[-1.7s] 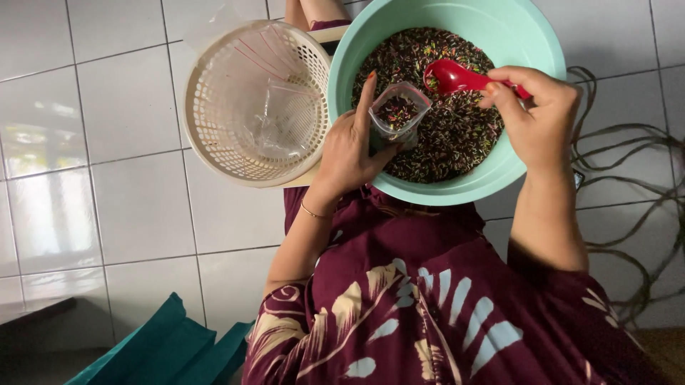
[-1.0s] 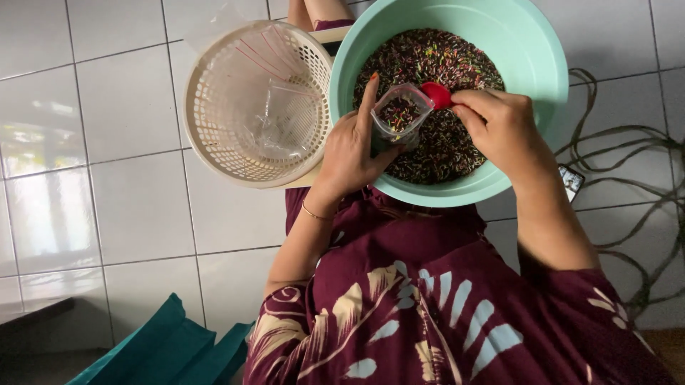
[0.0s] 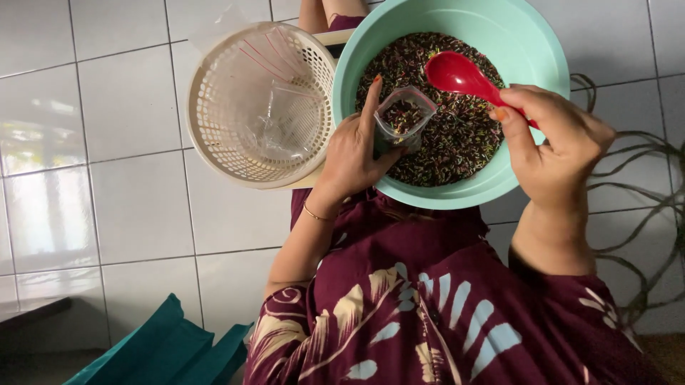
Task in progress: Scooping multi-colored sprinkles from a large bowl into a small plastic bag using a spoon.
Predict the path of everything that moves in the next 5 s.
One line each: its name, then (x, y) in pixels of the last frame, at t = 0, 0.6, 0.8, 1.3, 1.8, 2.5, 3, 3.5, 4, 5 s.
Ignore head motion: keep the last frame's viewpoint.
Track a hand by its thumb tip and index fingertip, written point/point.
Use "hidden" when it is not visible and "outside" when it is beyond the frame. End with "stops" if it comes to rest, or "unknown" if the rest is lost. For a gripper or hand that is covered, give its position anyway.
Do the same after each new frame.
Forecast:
red plastic spoon: (476, 83) (477, 107) (470, 113) (459, 91) (485, 88) (471, 50) (456, 48) (449, 60) (465, 48) (453, 52)
small clear zip bag of sprinkles: (404, 118) (397, 127) (376, 109) (412, 126) stops
left hand: (409, 148)/(374, 82) (405, 156)/(399, 103) (394, 136)/(373, 83) (412, 154)/(412, 100) (407, 155)/(405, 103) stops
right hand: (504, 97)/(505, 96) (491, 113)/(491, 109) (484, 121)/(484, 115) (467, 99)/(464, 89) (506, 90)/(505, 81) (485, 61)/(480, 51) (473, 49)/(463, 47) (461, 57)/(454, 51) (490, 41)/(488, 37) (468, 43)/(457, 46)

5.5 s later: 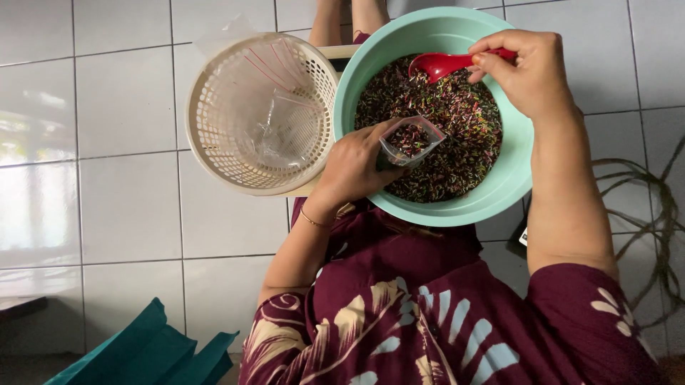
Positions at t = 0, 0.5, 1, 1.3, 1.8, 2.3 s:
red plastic spoon: (456, 63) (462, 66) (445, 70) (452, 72) (462, 75) (454, 73)
right hand: (476, 57)/(470, 53) (491, 58)/(488, 55) (456, 69)/(450, 62) (465, 66)/(459, 66) (496, 62)/(492, 62) (464, 69)/(459, 67)

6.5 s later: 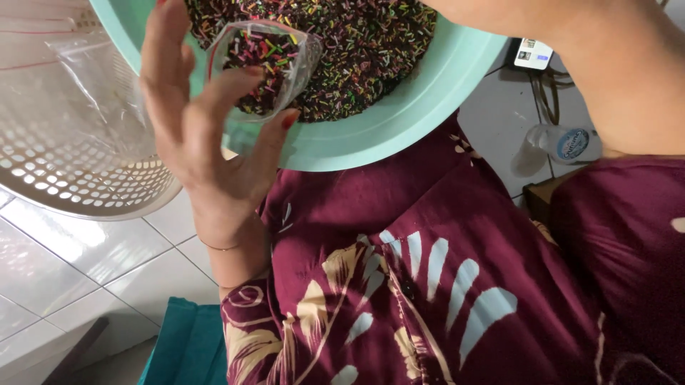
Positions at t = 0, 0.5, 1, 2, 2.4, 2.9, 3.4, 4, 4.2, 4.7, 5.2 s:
small clear zip bag of sprinkles: (260, 70) (252, 64) (257, 66) (258, 57) (261, 51) stops
left hand: (283, 102)/(255, 80) (287, 95)/(270, 82) (298, 108)/(137, 8) (299, 100)/outside (304, 93)/outside (301, 93)/(164, 2) (297, 96)/(156, 8) (295, 96)/(165, 2) (294, 94)/outside (293, 92)/outside (294, 92)/(166, 5)

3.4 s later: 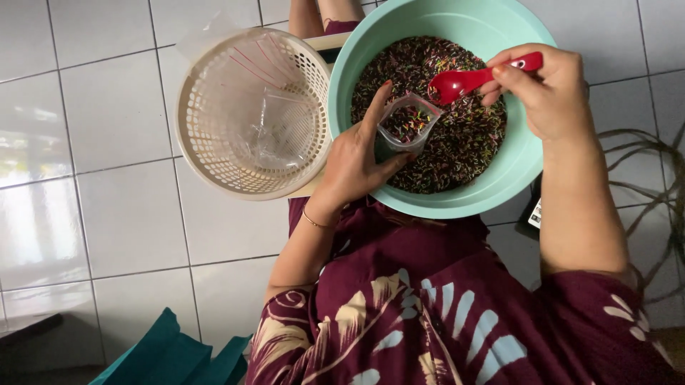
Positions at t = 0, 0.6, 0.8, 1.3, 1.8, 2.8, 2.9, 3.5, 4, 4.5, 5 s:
red plastic spoon: (479, 77) (495, 87) (467, 117) (505, 87) (501, 108) (503, 97) (485, 102) (446, 110) (487, 113) (488, 113) (496, 90)
right hand: (493, 70)/(490, 65) (506, 82)/(501, 80) (472, 122)/(470, 110) (532, 84)/(526, 79) (511, 104)/(509, 102) (528, 97)/(518, 92) (506, 113)/(502, 101) (442, 123)/(429, 117) (497, 104)/(492, 105) (504, 103)/(499, 102) (522, 98)/(515, 91)

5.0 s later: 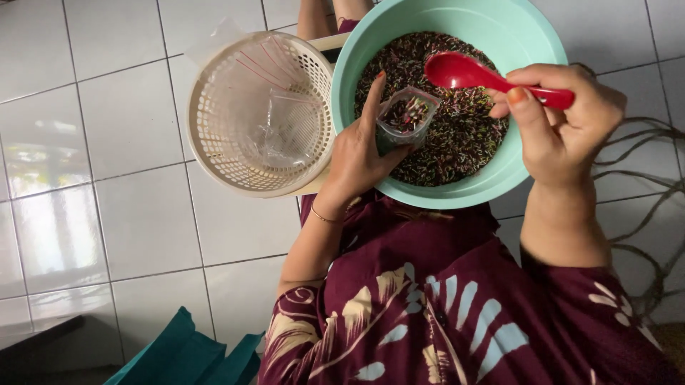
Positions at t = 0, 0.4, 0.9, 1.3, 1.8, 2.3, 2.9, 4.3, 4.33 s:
red plastic spoon: (491, 80) (451, 106) (490, 95) (489, 83) (467, 90) (458, 88) (495, 79) (475, 80) (477, 79)
right hand: (518, 87)/(511, 81) (456, 110)/(447, 104) (507, 88)/(500, 85) (515, 90)/(508, 80) (472, 99)/(466, 88) (463, 96)/(458, 83) (519, 67)/(508, 67) (489, 74)/(483, 69) (493, 72)/(487, 68)

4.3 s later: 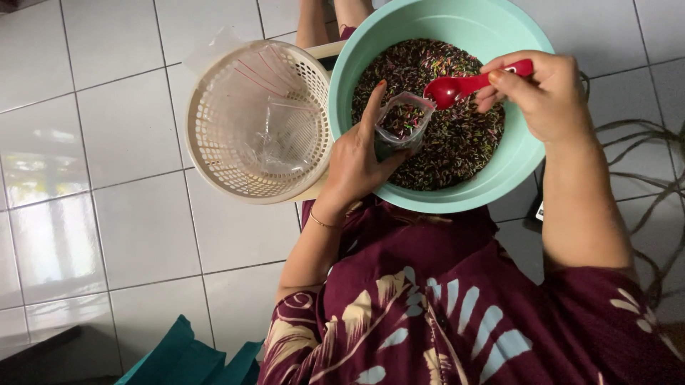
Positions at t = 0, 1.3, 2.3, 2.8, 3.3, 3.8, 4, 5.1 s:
red plastic spoon: (472, 83) (483, 111) (513, 85) (495, 89) (466, 117) (503, 84) (472, 90) (500, 87)
right hand: (488, 77)/(481, 72) (488, 109)/(483, 108) (547, 73)/(538, 72) (516, 98)/(512, 90) (472, 116)/(467, 112) (538, 75)/(528, 72) (497, 101)/(493, 88) (531, 75)/(521, 74)

